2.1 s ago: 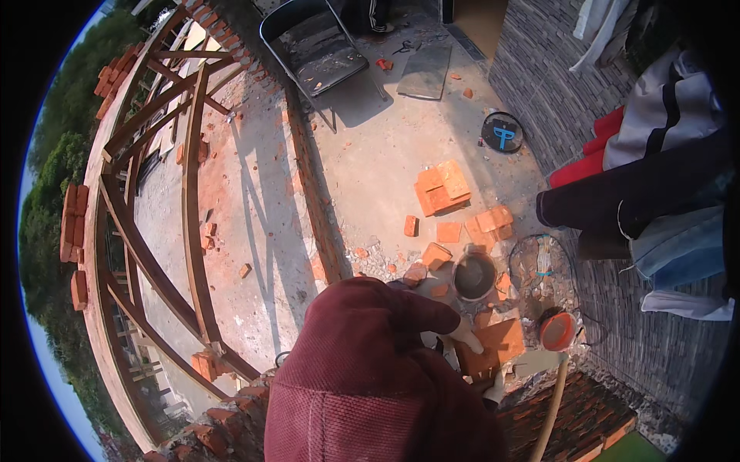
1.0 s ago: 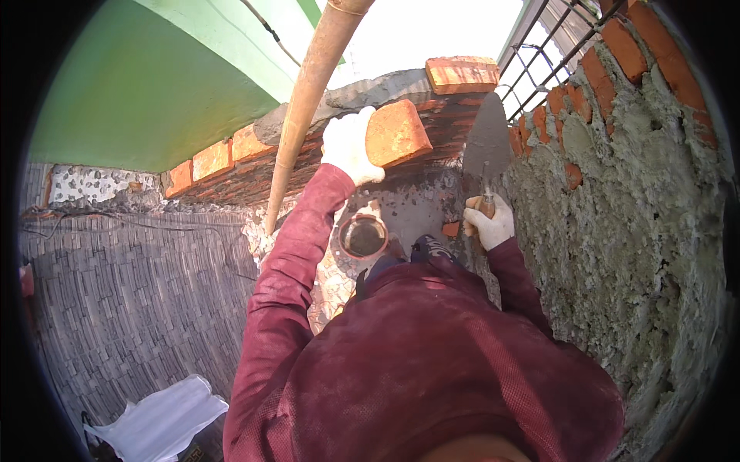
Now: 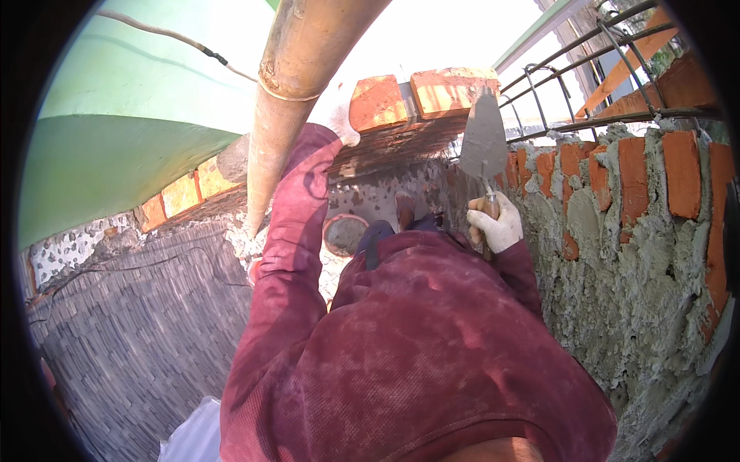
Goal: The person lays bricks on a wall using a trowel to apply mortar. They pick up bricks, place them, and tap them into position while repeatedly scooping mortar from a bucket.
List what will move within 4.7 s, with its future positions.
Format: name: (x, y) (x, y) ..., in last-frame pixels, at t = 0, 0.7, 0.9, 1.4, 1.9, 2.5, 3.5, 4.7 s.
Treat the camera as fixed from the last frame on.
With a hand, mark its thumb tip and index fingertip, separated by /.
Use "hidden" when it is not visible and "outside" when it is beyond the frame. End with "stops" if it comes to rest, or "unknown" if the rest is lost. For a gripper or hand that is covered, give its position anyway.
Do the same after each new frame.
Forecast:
steel trowel with wooden handle: (483, 150) (366, 44) (358, 78) (387, 101) (383, 99) (371, 120) (333, 81) (391, 254)
orange clay brick: (376, 104) (340, 100) (340, 103) (359, 113) (354, 112) (351, 107) (371, 123) (363, 103)
left hand: (367, 134)/(364, 81) (353, 143)/(347, 121) (356, 145)/(349, 118) (355, 158)/(351, 133) (354, 159)/(352, 135) (340, 152)/(345, 146) (379, 174)/(382, 140) (397, 349)/(405, 346)
right hand: (473, 214)/(477, 207) (419, 132)/(423, 105) (414, 141)/(416, 123) (416, 160)/(414, 125) (415, 152)/(412, 114) (387, 161)/(396, 142) (391, 99)/(374, 77) (415, 266)/(417, 263)

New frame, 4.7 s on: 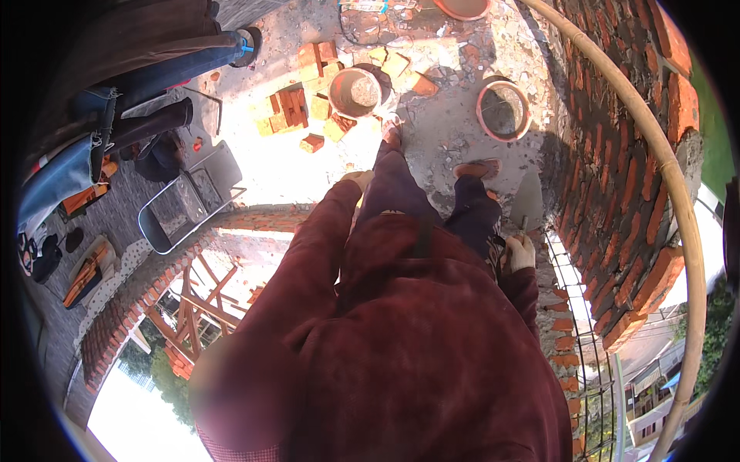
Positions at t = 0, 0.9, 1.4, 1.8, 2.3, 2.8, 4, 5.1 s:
steel trowel with wooden handle: (526, 210) (499, 142) (456, 171) (461, 219) (455, 173) (511, 208) (538, 241) (527, 234)
orange clay brick: (261, 112) (261, 112) (258, 111) (263, 110) (240, 169) (350, 117) (723, 271) (702, 228)
left hand: (371, 172)/(367, 176) (310, 181)/(308, 190) (278, 107)/(276, 115) (280, 92)/(285, 98) (244, 175)/(272, 145) (310, 116)/(375, 79) (706, 226)/(723, 250) (681, 185)/(692, 221)
right hand: (510, 236)/(512, 238) (495, 178)/(501, 174) (446, 221)/(455, 217) (443, 266)/(454, 265) (457, 219)/(464, 216) (481, 223)/(488, 221) (514, 247)/(512, 248) (498, 247)/(496, 245)

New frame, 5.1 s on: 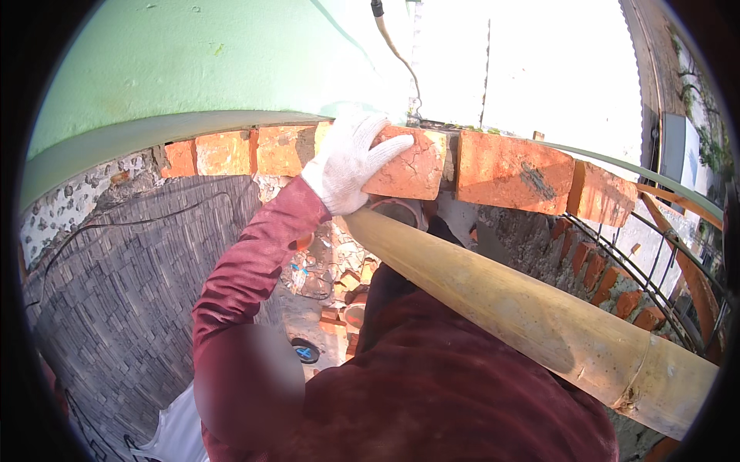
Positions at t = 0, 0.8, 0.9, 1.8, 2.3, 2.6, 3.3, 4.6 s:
steel trowel with wooden handle: (495, 245) (519, 267) (535, 266) (396, 150) (396, 165) (397, 172) (397, 125) (384, 105)
left hand: (365, 179)/(404, 140) (335, 198)/(363, 170) (326, 198)/(351, 170) (338, 194)/(339, 172) (335, 195)/(336, 173) (336, 200)/(336, 177) (365, 198)/(380, 177) (363, 201)/(378, 180)
right hand: (490, 290)/(495, 281) (520, 311)/(526, 303) (529, 316)/(536, 306) (456, 213)/(460, 180) (442, 223)/(443, 183) (469, 231)/(468, 190) (447, 191)/(450, 150) (437, 155)/(427, 140)

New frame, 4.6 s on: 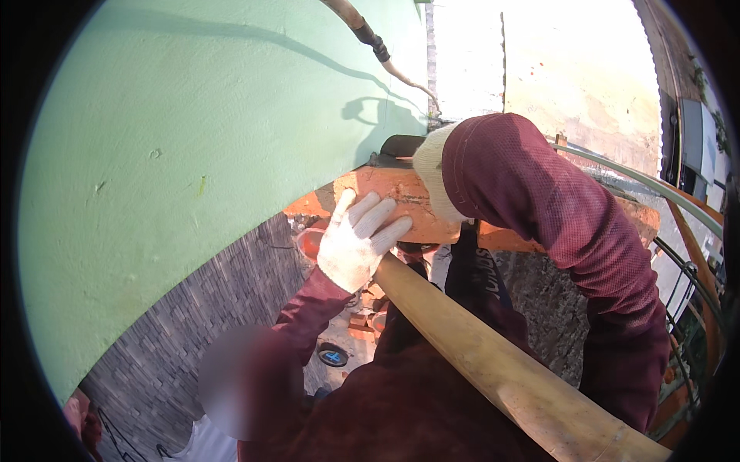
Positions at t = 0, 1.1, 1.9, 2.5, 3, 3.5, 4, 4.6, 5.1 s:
steel trowel with wooden handle: (402, 147) (559, 217) (439, 214) (497, 271) (512, 297) (520, 304) (594, 291) (552, 191) (553, 214)
orange clay brick: (397, 204) (402, 201) (387, 176) (422, 163) (422, 151) (422, 149) (429, 176) (417, 175) (408, 169)
left hand: (386, 243)/(400, 223) (371, 234)/(387, 212) (321, 318)/(309, 300) (400, 182)/(446, 143) (397, 174)/(436, 123) (397, 178)/(428, 120) (476, 229)/(499, 153) (466, 228)/(475, 168) (460, 216)/(463, 158)
right hand: (458, 202)/(448, 181) (598, 303)/(594, 263) (453, 243)/(459, 228) (486, 318)/(495, 302) (488, 331)/(496, 324) (494, 336)/(503, 330) (543, 326)/(563, 315) (509, 248)/(513, 232) (557, 204)/(563, 187)

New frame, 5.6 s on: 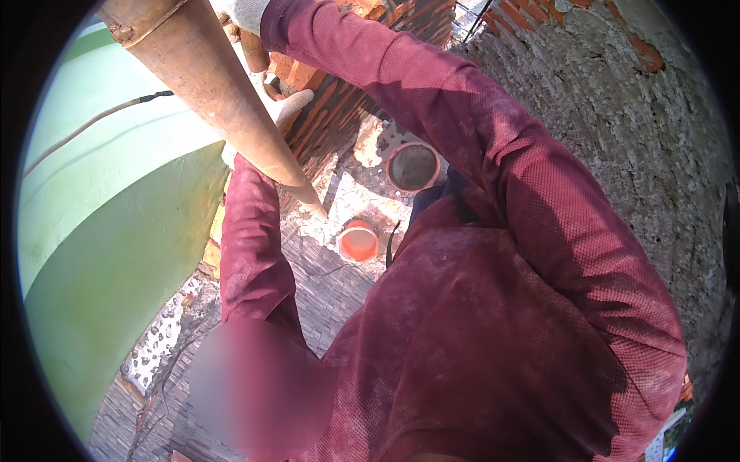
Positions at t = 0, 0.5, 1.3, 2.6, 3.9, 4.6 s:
steel trowel with wooden handle: (249, 40) outside outside (283, 32) (394, 63) (436, 130)
left hand: (314, 95)/(284, 64) (315, 88)/(286, 71) (260, 102)/(244, 88) (398, 227)/(397, 220) (479, 278)/(477, 273) (435, 243)/(434, 238)
right hand: (250, 43)/(243, 25) (233, 30)/(239, 18) (362, 12)/(374, 0) outside (414, 78)/(405, 62) (468, 131)/(464, 120)

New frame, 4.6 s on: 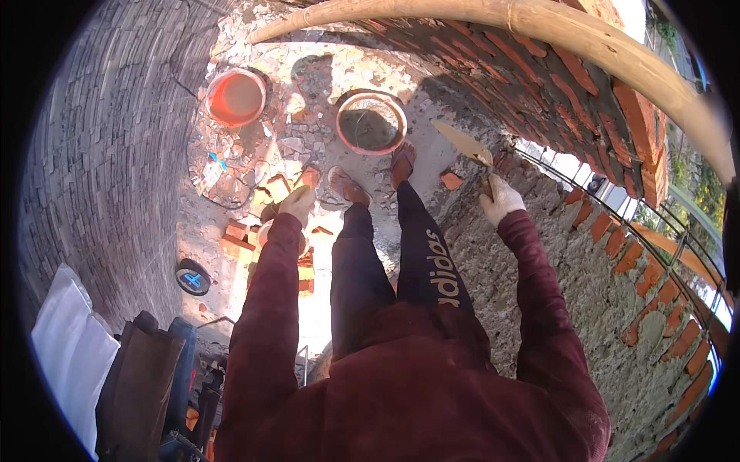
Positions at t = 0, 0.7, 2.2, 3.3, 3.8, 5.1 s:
steel trowel with wooden handle: (468, 148) (399, 118) (451, 101) outside outside outside
left hand: (309, 191)/(307, 184) (352, 107)/(349, 111) (311, 254)/(312, 256) (249, 164)/(255, 164) (234, 172)/(245, 175) (202, 183)/(208, 186)
right hand: (486, 186)/(491, 177) (415, 138)/(415, 131) (498, 176)/(497, 167) outside outside outside

